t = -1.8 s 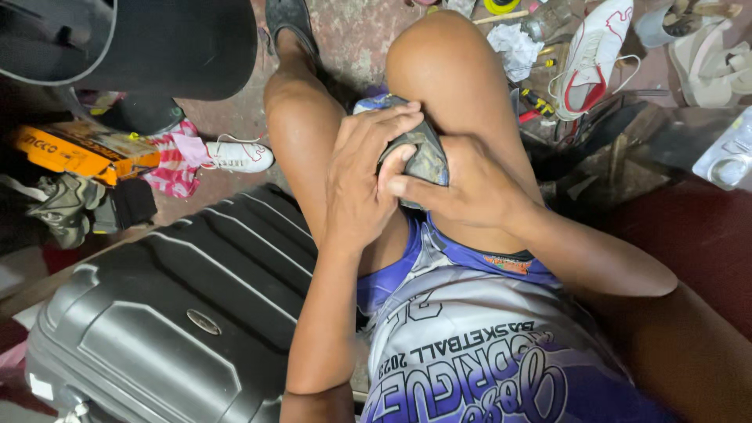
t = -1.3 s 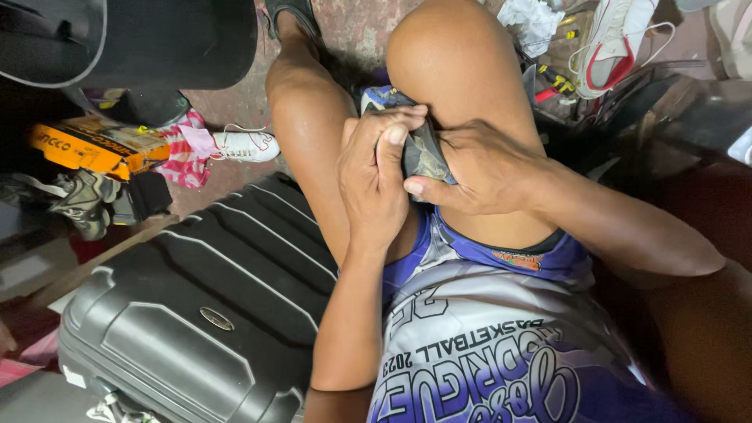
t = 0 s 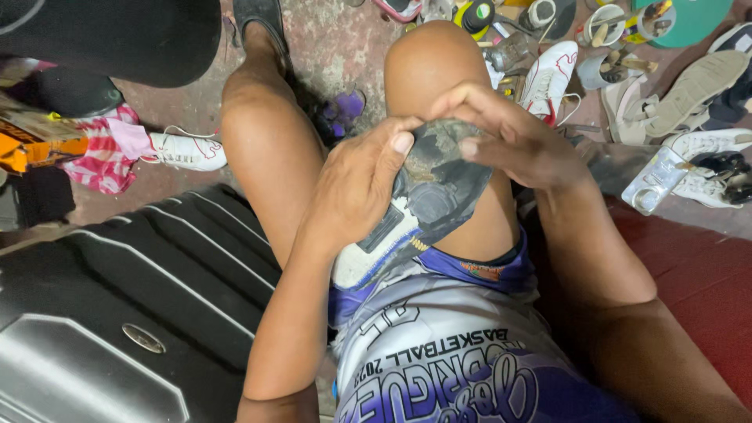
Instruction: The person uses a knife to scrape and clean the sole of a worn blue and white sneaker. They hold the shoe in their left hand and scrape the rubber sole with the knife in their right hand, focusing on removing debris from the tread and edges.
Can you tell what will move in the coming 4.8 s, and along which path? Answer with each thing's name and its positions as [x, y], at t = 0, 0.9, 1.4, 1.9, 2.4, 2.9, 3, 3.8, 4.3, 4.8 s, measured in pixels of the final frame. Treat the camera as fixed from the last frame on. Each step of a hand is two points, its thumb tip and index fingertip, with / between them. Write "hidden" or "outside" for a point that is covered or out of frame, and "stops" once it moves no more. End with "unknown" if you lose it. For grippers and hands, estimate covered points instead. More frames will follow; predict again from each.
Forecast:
worn blue and gray sneaker: [405, 206] [381, 214] [329, 202] [316, 100] [324, 88] [310, 85] [314, 77] [345, 88] [353, 93] [412, 70]
curved wide-blade knife: hidden hidden hidden hidden hidden hidden hidden [524, 63] [475, 100] [474, 73]
left hand: [412, 142]/[413, 118] [346, 244]/[358, 240] [408, 228]/[412, 216] [405, 178]/[397, 173] [381, 176]/[357, 138] [328, 154]/[330, 139] [323, 144]/[325, 129] [341, 149]/[333, 130] [365, 105]/[384, 117] [429, 83]/[439, 112]
right hand: [461, 149]/[434, 126] [423, 187]/[403, 147] [420, 216]/[412, 169] [416, 189]/[421, 142] [483, 113]/[483, 119] [469, 149]/[492, 129] [467, 153]/[491, 134] [540, 63]/[529, 57] [496, 84]/[489, 97] [494, 48]/[496, 73]

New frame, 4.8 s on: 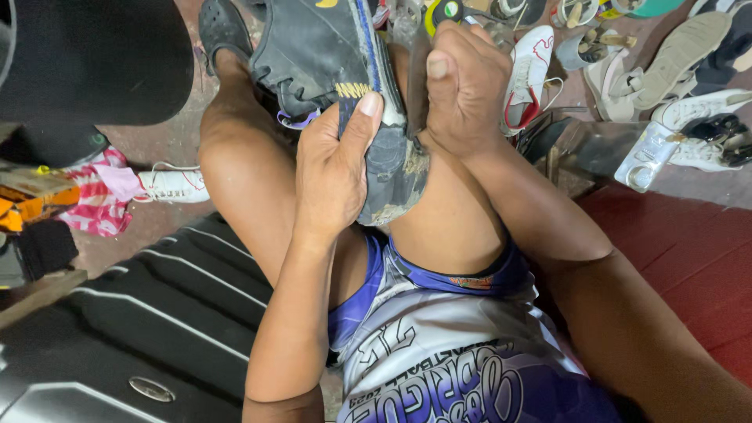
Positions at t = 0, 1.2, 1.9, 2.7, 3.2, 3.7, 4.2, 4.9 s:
worn blue and gray sneaker: [353, 88] [373, 75] [370, 68] [379, 80] [338, 98] [342, 108] [334, 123] [331, 120]
curved wide-blade knife: [418, 82] [411, 104] [397, 98] [422, 121] [355, 107] [351, 111] [347, 119] [371, 146]
left hand: [371, 100]/[389, 126] [375, 77]/[393, 100] [381, 77]/[406, 85] [361, 64]/[386, 79] [297, 92]/[311, 66] [305, 98]/[335, 86] [289, 95]/[324, 87] [273, 92]/[307, 78]
right hand: [430, 58]/[445, 77] [419, 87]/[437, 81] [403, 79]/[434, 75] [403, 116]/[435, 99] [373, 92]/[404, 93] [368, 100]/[394, 100] [372, 117]/[392, 113] [375, 129]/[404, 131]

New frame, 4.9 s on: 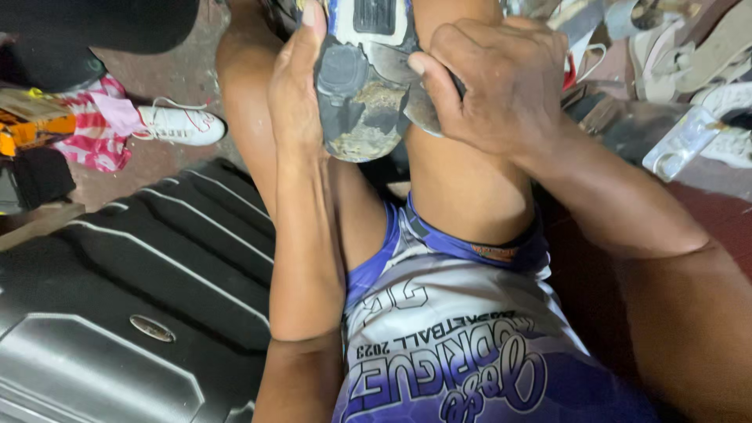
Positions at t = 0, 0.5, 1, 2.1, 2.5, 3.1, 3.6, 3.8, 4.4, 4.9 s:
worn blue and gray sneaker: [364, 59] [353, 53] [354, 77] [352, 44] [360, 48] [361, 66] [361, 70] [359, 69] [367, 62] [365, 57]
curved wide-blade knife: [414, 88] [374, 31] [369, 58] [406, 69] [366, 36] [366, 52] [399, 88] [405, 97] [420, 70] [417, 98]
left hand: [304, 17]/[340, 6] [291, 14]/outside [301, 24]/[326, 3] [296, 23]/outside [308, 19]/[346, 5] [295, 21]/[330, 6] [283, 17]/outside [279, 19]/[308, 1] [296, 34]/[329, 8] [284, 24]/[327, 8]
right hand: [421, 67]/[453, 72] [397, 15]/[394, 3] [395, 48]/[394, 38] [422, 43]/[442, 55] outside [411, 41]/[377, 21] [426, 65]/[389, 40] [444, 72]/[392, 41] [446, 41]/[422, 18] [446, 77]/[416, 35]

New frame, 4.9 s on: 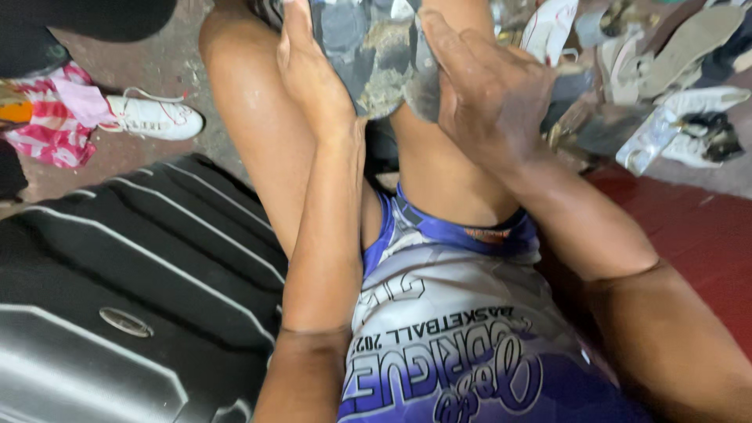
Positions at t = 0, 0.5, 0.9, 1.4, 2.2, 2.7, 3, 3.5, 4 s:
worn blue and gray sneaker: [367, 41] [373, 39] [363, 48] [350, 51] [324, 13] [334, 20] [330, 13] [294, 40] [406, 92]
curved wide-blade knife: [425, 76] [422, 44] [385, 109] [583, 26] hidden hidden hidden [494, 17] [511, 6]
left hand: [287, 3]/outside [291, 0]/outside [293, 11]/[318, 9] [253, 27]/outside [237, 27]/outside [252, 27]/outside [245, 19]/outside [308, 114]/[328, 61] [432, 166]/[369, 66]
right hand: [454, 56]/[428, 10] [450, 31]/outside [435, 69]/[397, 50] outside/[571, 36] [369, 218]/[350, 160] [367, 195]/[345, 147] [387, 191]/[378, 154] [436, 82]/[441, 5] [463, 80]/[452, 14]

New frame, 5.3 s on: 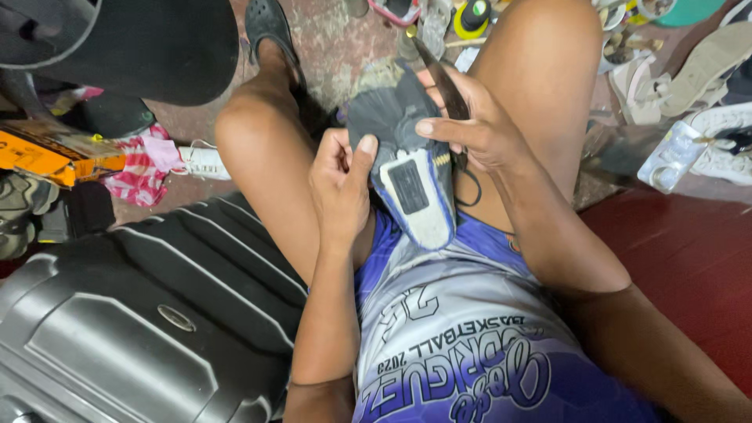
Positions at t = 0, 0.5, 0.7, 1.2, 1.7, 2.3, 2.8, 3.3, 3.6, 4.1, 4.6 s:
worn blue and gray sneaker: [402, 159] [404, 162] [408, 172] [386, 136] [384, 136] [396, 152] [395, 141] [359, 135] [346, 134] [335, 108] [355, 103]
curved wide-blade knife: [442, 80] [415, 82] [401, 97] [434, 76] [441, 87] [486, 60] [489, 54] [503, 107] [493, 115] [514, 119] [380, 104]
left hand: [370, 145]/[367, 156] [369, 135]/[370, 132] [383, 130]/[375, 125] [363, 130]/[353, 104] [356, 126]/[347, 104] [390, 160]/[365, 98] [365, 201]/[365, 205] [318, 147]/[357, 115] [318, 145]/[344, 125] [309, 124]/[342, 98] [322, 64]/[361, 67]
right hand: [426, 129]/[421, 83] [409, 105]/[397, 96] [400, 109]/[386, 112] [413, 96]/[409, 83] [407, 124]/[413, 78] [447, 89]/[444, 30] [442, 104]/[451, 55] [439, 151]/[469, 103] [462, 176]/[459, 95] [543, 113]/[465, 96] [384, 93]/[407, 86]

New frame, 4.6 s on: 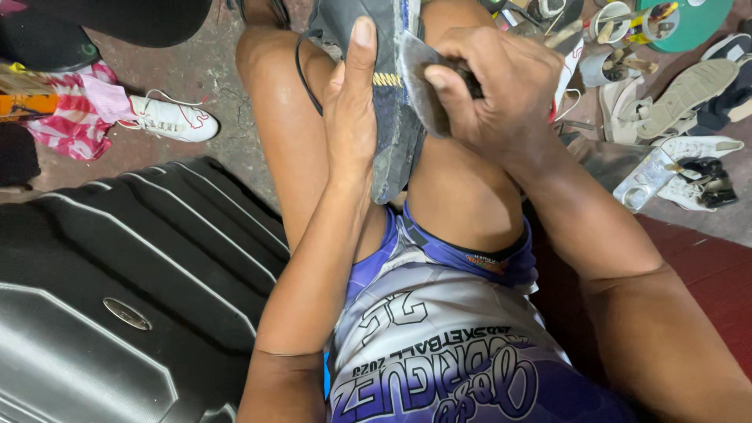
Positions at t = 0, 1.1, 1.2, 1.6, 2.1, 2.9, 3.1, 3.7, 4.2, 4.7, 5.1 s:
worn blue and gray sneaker: [388, 76] [384, 74] [386, 76] [381, 74] [374, 76] [370, 76] [377, 76] [379, 76] [377, 68] [364, 74] [311, 37]
curved wide-blade knife: [425, 82] [408, 126] [410, 128] [384, 74] [385, 104] [388, 83] [368, 68] [376, 74] [399, 122] [437, 50] [551, 44]
left hand: [359, 23]/[400, 33] [347, 20]/[381, 18] [349, 17]/[387, 28] [356, 23]/[377, 46] [348, 21]/[371, 37] [337, 29]/[362, 21] [349, 35]/[382, 28] [362, 30]/[389, 24] [349, 37]/[368, 31] [319, 37]/[338, 26] [287, 90]/[315, 41]
right hand: [436, 70]/[458, 66] [403, 125]/[435, 111] [402, 120]/[437, 110] [397, 64]/[423, 67] [388, 94]/[423, 93] [408, 57]/[416, 51] [393, 52]/[400, 41] [394, 65]/[407, 52] [404, 110]/[418, 97] outside/[450, 32] [512, 78]/[510, 34]

